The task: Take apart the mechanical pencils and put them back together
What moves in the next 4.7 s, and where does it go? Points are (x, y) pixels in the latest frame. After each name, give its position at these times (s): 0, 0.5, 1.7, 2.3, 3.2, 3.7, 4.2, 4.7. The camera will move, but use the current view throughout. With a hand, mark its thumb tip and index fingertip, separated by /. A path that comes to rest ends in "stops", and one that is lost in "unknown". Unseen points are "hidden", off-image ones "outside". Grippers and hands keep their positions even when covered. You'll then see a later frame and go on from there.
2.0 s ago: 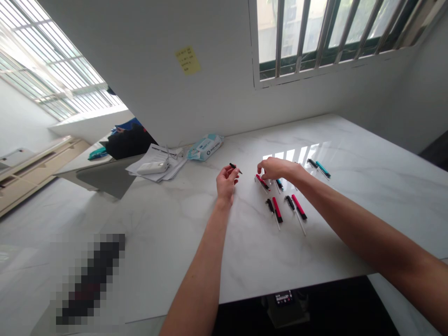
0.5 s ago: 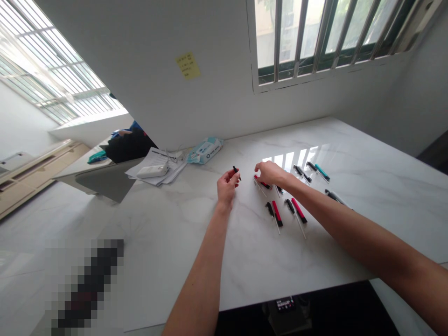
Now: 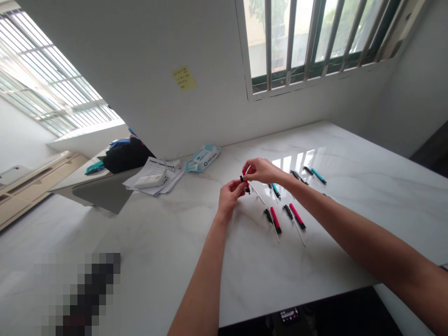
right hand: (245, 178)/(244, 175) (259, 199)/(254, 193) (254, 172)/(250, 172) (250, 175)/(244, 174) (248, 168)/(247, 169) (252, 164)/(246, 161) (255, 168)/(253, 170) (263, 172)/(258, 174)

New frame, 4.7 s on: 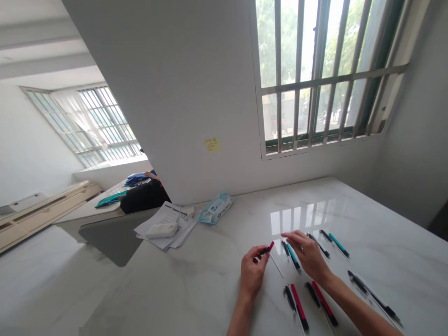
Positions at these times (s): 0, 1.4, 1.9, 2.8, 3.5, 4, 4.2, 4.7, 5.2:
red pen barrel with black grip: (269, 250) (257, 242) (254, 245) (261, 246) stops
black pen top with clip: (263, 251) (253, 244) (250, 245) (256, 246) stops
thin white pen refill: (277, 266) (277, 266) (273, 253) (264, 230) (259, 227) (262, 227) stops
left hand: (269, 252)/(270, 249) (259, 246)/(259, 242) (255, 245)/(254, 240) (262, 249)/(262, 244) stops
right hand: (288, 238)/(281, 237) (280, 256)/(281, 259) (283, 253)/(281, 256) (262, 227)/(263, 226) (273, 253)/(271, 256) (269, 221)/(270, 218) (265, 218)/(266, 214) (261, 221)/(262, 217) (263, 219)/(263, 213)

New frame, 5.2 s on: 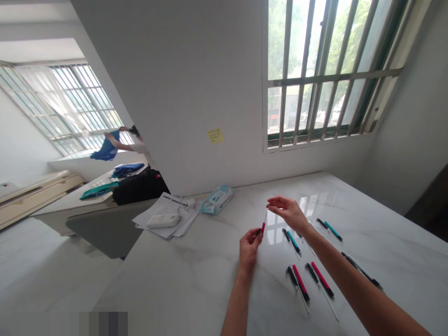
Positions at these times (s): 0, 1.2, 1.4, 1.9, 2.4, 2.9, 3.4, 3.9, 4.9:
black pen top with clip: (258, 232) (257, 232) (261, 230) (282, 212) (288, 214) (287, 216) (284, 218) (279, 226) (278, 230)
thin white pen refill: (266, 216) (265, 218) (266, 219) (269, 220) (275, 223) (276, 224) (275, 224) hidden hidden
right hand: (268, 207)/(267, 202) (264, 222)/(263, 214) (261, 234)/(261, 228) (285, 206)/(283, 204) (288, 214)/(286, 214) (289, 212)/(284, 214) (287, 215)/(282, 216) (280, 224)/(277, 223) (278, 228)/(279, 234)

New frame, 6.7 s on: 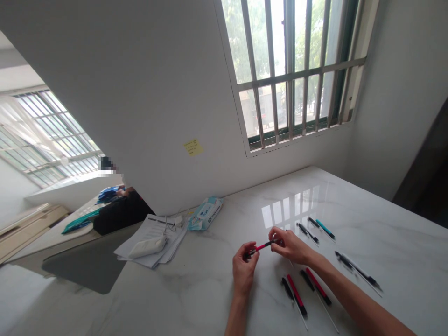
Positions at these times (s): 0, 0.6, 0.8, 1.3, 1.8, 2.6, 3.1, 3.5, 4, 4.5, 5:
red pen barrel with black grip: (259, 248) (260, 249) (259, 248) (259, 256) (190, 278) (193, 285) stops
black pen top with clip: (270, 243) (269, 244) (269, 243) (267, 250) (192, 265) stops
black pen top with clip: (279, 241) (279, 241) (279, 241) (279, 241) (279, 241) (278, 239) (275, 237) (259, 252) (252, 257) (256, 255) (256, 257)
left hand: (259, 251)/(256, 244) (259, 251)/(256, 244) (259, 251)/(257, 244) (260, 255)/(264, 253) (190, 278)/(191, 276) (247, 254)/(250, 249) (256, 253)/(257, 251) (264, 256)/(257, 250) (258, 254)/(255, 251) (261, 255)/(260, 251) (261, 256)/(260, 253)
right hand: (272, 245)/(271, 243) (272, 245)/(273, 245) (273, 247)/(272, 245) (268, 243)/(275, 252) (276, 227)/(280, 235) (283, 245)/(273, 235) (275, 246)/(267, 232) (262, 262)/(255, 249) (269, 241)/(262, 233) (276, 233)/(270, 232) (262, 252)/(261, 247)

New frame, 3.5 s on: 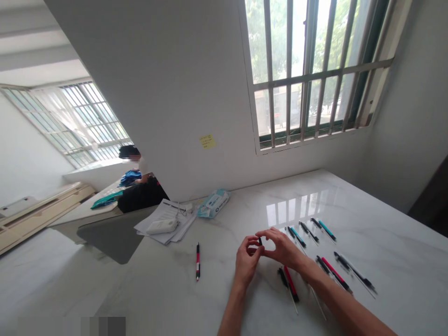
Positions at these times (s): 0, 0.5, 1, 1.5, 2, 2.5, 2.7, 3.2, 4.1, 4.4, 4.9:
teal pen barrel with black grip: (298, 237) (298, 237) (298, 237) (298, 237) (298, 237) (298, 237) (298, 237) (298, 237) (281, 242) (259, 259) (261, 249)
black pen top with clip: (260, 241) (253, 245) (257, 244) (256, 245) (257, 245) (257, 246) (258, 247) (258, 242) (252, 237) (261, 239) (261, 240)
left hand: (263, 245)/(258, 240) (259, 242)/(255, 240) (261, 244)/(261, 241) (261, 245)/(260, 243) (261, 245)/(261, 244) (261, 246)/(262, 245) (262, 247)/(262, 245) (261, 244)/(255, 235) (258, 240)/(255, 236) (268, 245)/(267, 244) (267, 246)/(266, 241)
right hand: (262, 251)/(256, 238) (269, 233)/(264, 224) (277, 227)/(272, 226) (262, 241)/(262, 236) (263, 241)/(262, 239) (264, 244)/(264, 245) (265, 242)/(267, 248) (262, 237)/(268, 255) (293, 252)/(277, 231) (280, 271)/(260, 241) (277, 253)/(267, 230)

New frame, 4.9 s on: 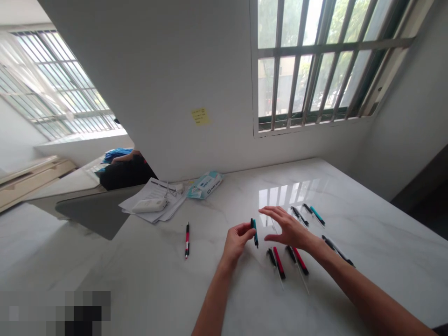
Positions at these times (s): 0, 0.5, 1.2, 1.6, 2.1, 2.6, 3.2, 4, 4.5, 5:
teal pen barrel with black grip: (255, 232) (262, 212) (271, 220) (268, 221) (252, 239) (241, 249) (237, 250) (244, 232) (273, 216) (275, 218)
black pen top with clip: (252, 223) (251, 221) (259, 232) (258, 229) (254, 228) (251, 226) (250, 224) (244, 226) (249, 225) (250, 226)
thin white pen refill: (274, 229) (274, 229) (274, 229) (274, 229) (270, 222) (263, 222) (254, 215) (257, 216) (268, 217) (268, 221)
left hand: (258, 229)/(257, 224) (257, 224)/(255, 221) (266, 234)/(266, 231) (264, 232)/(264, 228) (260, 231)/(260, 227) (257, 229)/(256, 224) (256, 227)/(255, 222) (250, 227)/(250, 223) (255, 227)/(256, 224) (256, 229)/(258, 225)
right hand: (267, 236)/(259, 214) (274, 225)/(272, 225) (268, 227)/(269, 225) (273, 220)/(273, 221) (281, 223)/(275, 220) (274, 219)/(270, 222) (257, 222)/(255, 214) (270, 215)/(267, 216) (277, 212)/(273, 207) (272, 220)/(268, 214)

